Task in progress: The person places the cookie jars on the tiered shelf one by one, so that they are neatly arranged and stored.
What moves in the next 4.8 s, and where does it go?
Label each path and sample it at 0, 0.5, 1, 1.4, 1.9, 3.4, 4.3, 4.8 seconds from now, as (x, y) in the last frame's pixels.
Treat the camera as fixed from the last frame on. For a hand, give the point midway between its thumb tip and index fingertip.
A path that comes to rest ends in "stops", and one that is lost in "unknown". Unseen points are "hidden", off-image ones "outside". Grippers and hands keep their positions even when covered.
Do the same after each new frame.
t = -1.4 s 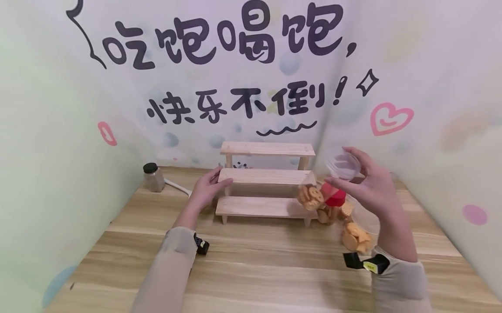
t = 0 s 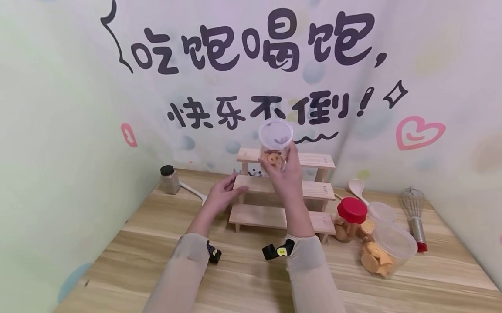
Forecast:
tall clear cookie jar: (275, 146) (274, 148) (273, 138) (273, 136) (272, 131) stops
right hand: (272, 149) (269, 155) (270, 155) (272, 155) (274, 154) (286, 154) (391, 234) (384, 252)

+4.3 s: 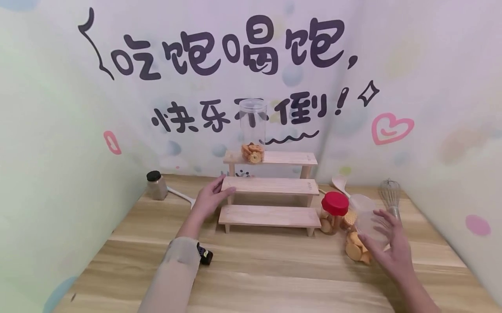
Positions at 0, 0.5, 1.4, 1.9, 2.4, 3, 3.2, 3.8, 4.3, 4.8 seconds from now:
wide clear cookie jar: (369, 238) (369, 239) (371, 238) (319, 252) (268, 232) (289, 187) (303, 156) (300, 153) (294, 154) (295, 151)
right hand: (369, 224) (364, 241) (367, 239) (314, 251) (267, 233) (284, 191) (297, 157) (295, 155) (291, 154) (297, 152)

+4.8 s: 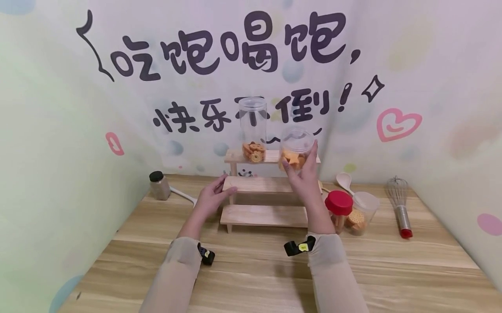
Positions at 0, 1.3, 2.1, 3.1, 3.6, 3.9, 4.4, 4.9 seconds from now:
right hand: (298, 150) (297, 153) (299, 145) (361, 186) (358, 210) (353, 214) (357, 214) (360, 213)

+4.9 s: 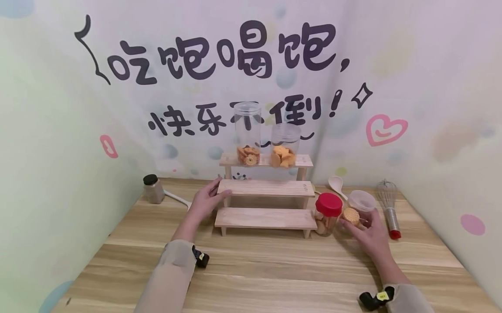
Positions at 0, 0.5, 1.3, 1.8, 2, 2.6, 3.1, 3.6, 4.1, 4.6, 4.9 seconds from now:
small clear cookie jar: (358, 210) (367, 201) (333, 158) (302, 155) (287, 154) (258, 174) (258, 173) (253, 175) (250, 174) stops
right hand: (351, 214) (354, 206) (321, 164) (288, 160) (275, 159) (250, 178) stops

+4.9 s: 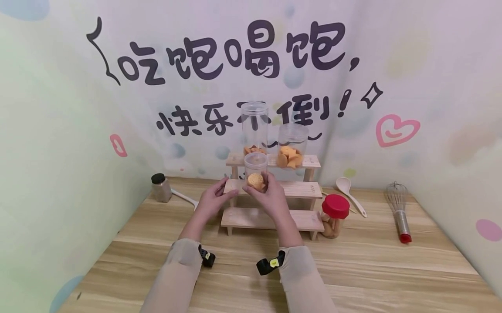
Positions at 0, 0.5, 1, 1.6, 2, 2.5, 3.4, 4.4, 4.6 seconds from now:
red-lidded cookie jar: (333, 216) (333, 216) (333, 216) (334, 216) (334, 216) (334, 216) (335, 216) (349, 203) (346, 189)
right hand: (253, 179) (261, 175) (319, 175) (335, 214) (328, 225) (328, 224) (328, 225) (337, 211) (333, 196)

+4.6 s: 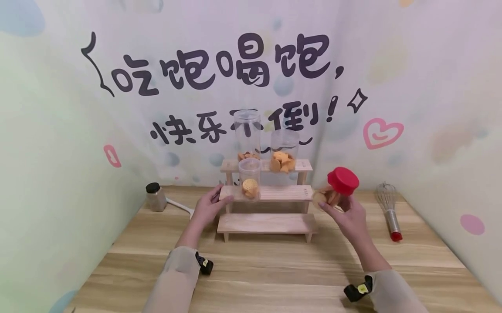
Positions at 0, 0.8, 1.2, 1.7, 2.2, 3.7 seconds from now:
red-lidded cookie jar: (336, 190) (318, 180) (301, 185) (290, 182) stops
right hand: (325, 197) (307, 188) (291, 190) (287, 194) stops

